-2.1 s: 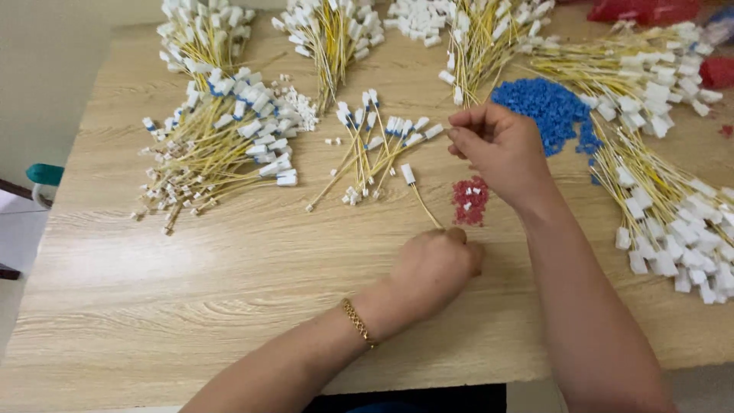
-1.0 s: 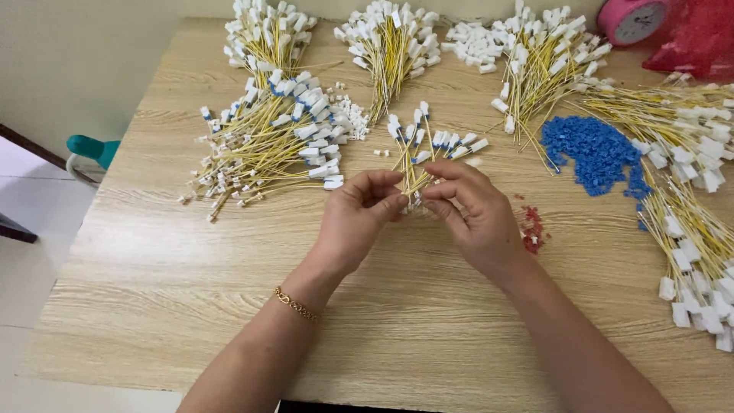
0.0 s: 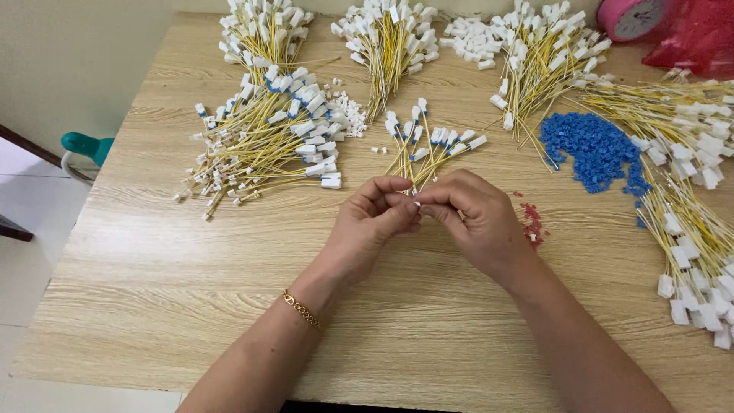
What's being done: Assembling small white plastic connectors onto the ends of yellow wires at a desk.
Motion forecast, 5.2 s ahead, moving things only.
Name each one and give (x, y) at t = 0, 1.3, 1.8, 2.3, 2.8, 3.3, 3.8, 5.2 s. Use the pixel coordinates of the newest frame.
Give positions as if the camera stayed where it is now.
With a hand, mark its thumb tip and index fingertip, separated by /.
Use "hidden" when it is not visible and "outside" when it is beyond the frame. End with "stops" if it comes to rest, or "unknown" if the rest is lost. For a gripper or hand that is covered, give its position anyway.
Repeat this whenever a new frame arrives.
dark wooden door: (14, 229) (14, 229) (14, 229) (14, 229) (14, 229) (14, 229) outside outside
yellow wire with white connectors: (417, 204) (284, 125) hidden hidden hidden hidden hidden hidden
left hand: (408, 203)/(408, 186) (291, 149)/(287, 126) (198, 149)/(199, 143) (96, 168)/(89, 151) outside outside outside outside
right hand: (424, 208)/(422, 197) (417, 209)/(420, 178) (404, 223)/(395, 188) (439, 265)/(439, 238) (311, 232)/(306, 212) outside outside outside

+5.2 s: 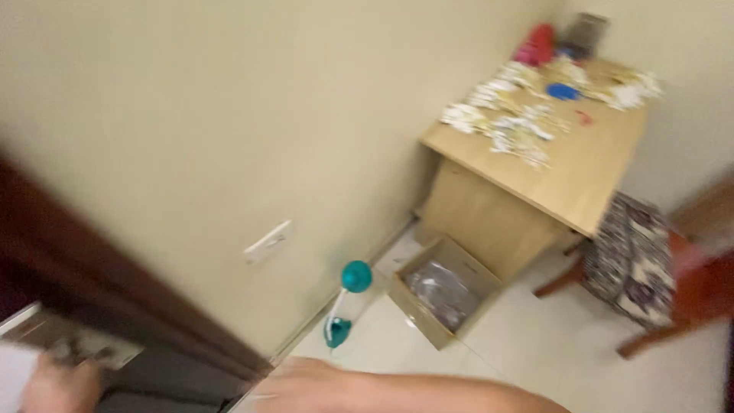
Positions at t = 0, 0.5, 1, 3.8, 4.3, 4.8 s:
dark wooden door: (97, 356) hidden hidden (336, 262) stops

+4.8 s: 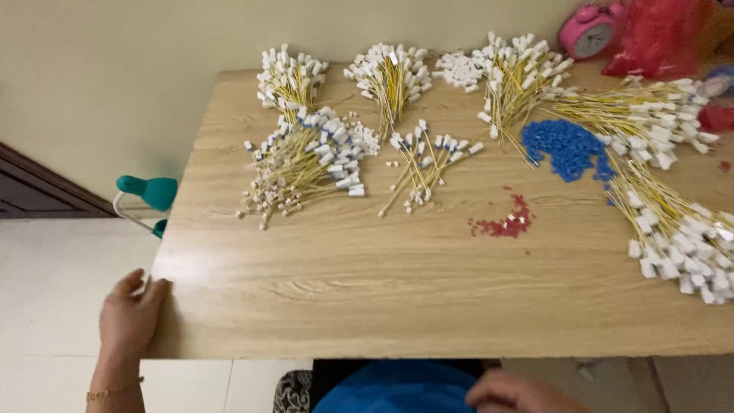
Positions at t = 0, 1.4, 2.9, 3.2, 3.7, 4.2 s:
yellow wire with white connectors: (399, 187) (396, 193) (371, 244) (374, 247) (372, 251) (358, 241)
left hand: (166, 281)/(140, 272) (379, 221)/(373, 221) (367, 251)/(364, 231) (370, 253)/(363, 226) (366, 251)/(359, 222) (356, 250)/(353, 219)

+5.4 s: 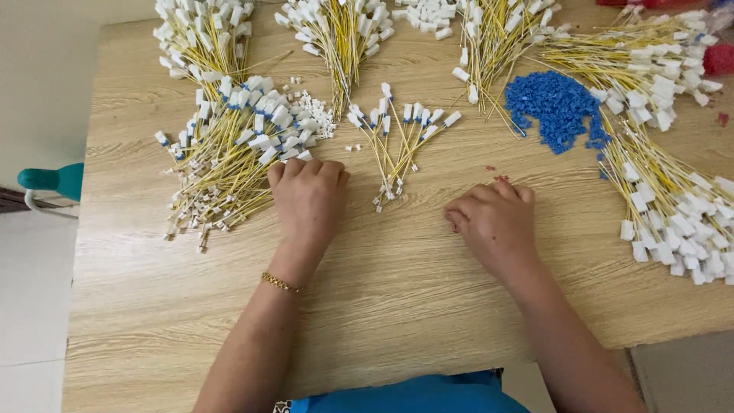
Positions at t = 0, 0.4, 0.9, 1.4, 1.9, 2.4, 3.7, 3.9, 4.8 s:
yellow wire with white connectors: hidden (343, 163) (377, 199) (370, 201) (373, 205) (390, 207) (397, 235) (392, 229) hidden
left hand: (345, 172)/(337, 175) (322, 191)/(316, 185) (341, 227)/(338, 219) (335, 226)/(334, 218) (340, 231)/(341, 223) (352, 237)/(342, 215) (349, 247)/(339, 208) (351, 255)/(341, 218) (245, 191)/(240, 181)
right hand: (450, 212)/(452, 212) (450, 212)/(451, 207) (454, 212)/(464, 211) (451, 211)/(457, 208) (444, 215)/(449, 213) (368, 239)/(364, 225) (370, 248)/(363, 239) (367, 251)/(363, 244) (447, 205)/(452, 201)

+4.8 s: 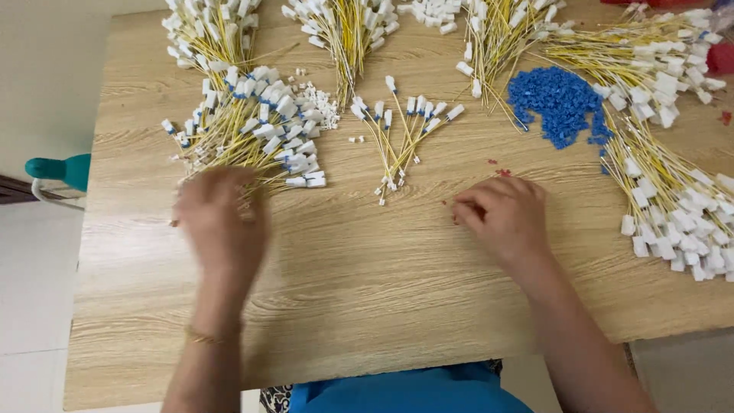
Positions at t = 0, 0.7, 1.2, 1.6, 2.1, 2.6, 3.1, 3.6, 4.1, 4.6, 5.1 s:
yellow wire with white connectors: (387, 155) (387, 155) (387, 155) (395, 155) (389, 141) (385, 219) (383, 223) (385, 227) (386, 229) (384, 233) (246, 127)
left hand: (257, 187)/(252, 177) (408, 185)/(392, 178) (400, 183)/(386, 174) (410, 186)/(396, 162) (377, 165)/(375, 156) (377, 221)/(371, 186) (378, 223)/(371, 189) (379, 230)/(377, 198) (383, 229)/(380, 194) (381, 236)/(379, 198) (219, 159)/(214, 145)
right hand: (458, 206)/(463, 201) (458, 201)/(465, 203) (445, 207)/(447, 202) (444, 205)/(440, 196) (439, 204)/(433, 193) (395, 222)/(394, 208) (390, 230)/(386, 219) (392, 235)/(391, 224) (396, 236)/(388, 224) (395, 236)/(384, 228) (481, 182)/(476, 164)

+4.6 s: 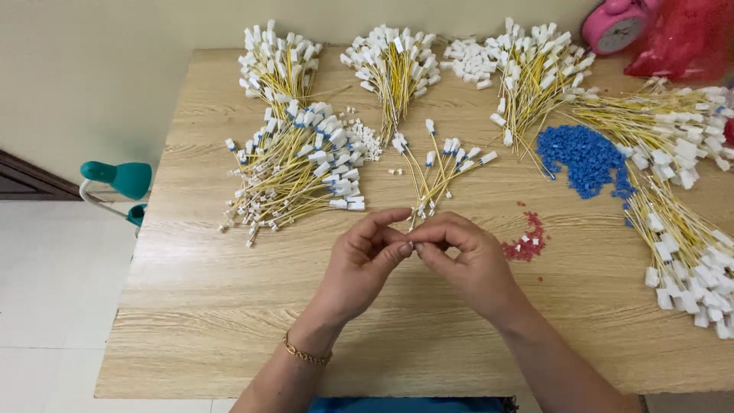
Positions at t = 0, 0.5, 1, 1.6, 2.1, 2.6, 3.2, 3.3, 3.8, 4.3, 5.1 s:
yellow wire with white connectors: (413, 243) (297, 138) hidden hidden hidden hidden hidden hidden hidden hidden hidden
yellow wire with white connectors: (458, 177) (458, 177) (458, 177) (461, 181) (448, 195) (442, 210) (446, 220) (448, 221) (451, 232) (452, 242) (440, 247)
left hand: (407, 247)/(408, 213) (268, 164)/(266, 151) (414, 203)/(405, 191) (419, 202)/(418, 194) (403, 230)/(406, 220) (395, 238)/(399, 229) (396, 243)/(394, 225) (394, 244)/(391, 223) (394, 247)/(390, 224) (391, 248)/(389, 224) (376, 251)/(374, 226)
right hand: (421, 248)/(411, 240) (502, 207)/(499, 190) (536, 235)/(534, 222) (553, 278)/(558, 272) (537, 272)/(545, 271) (451, 244)/(443, 244) (422, 243)/(415, 233) (419, 248)/(412, 236) (407, 243)/(404, 233) (401, 248)/(403, 242) (402, 247)/(400, 239)

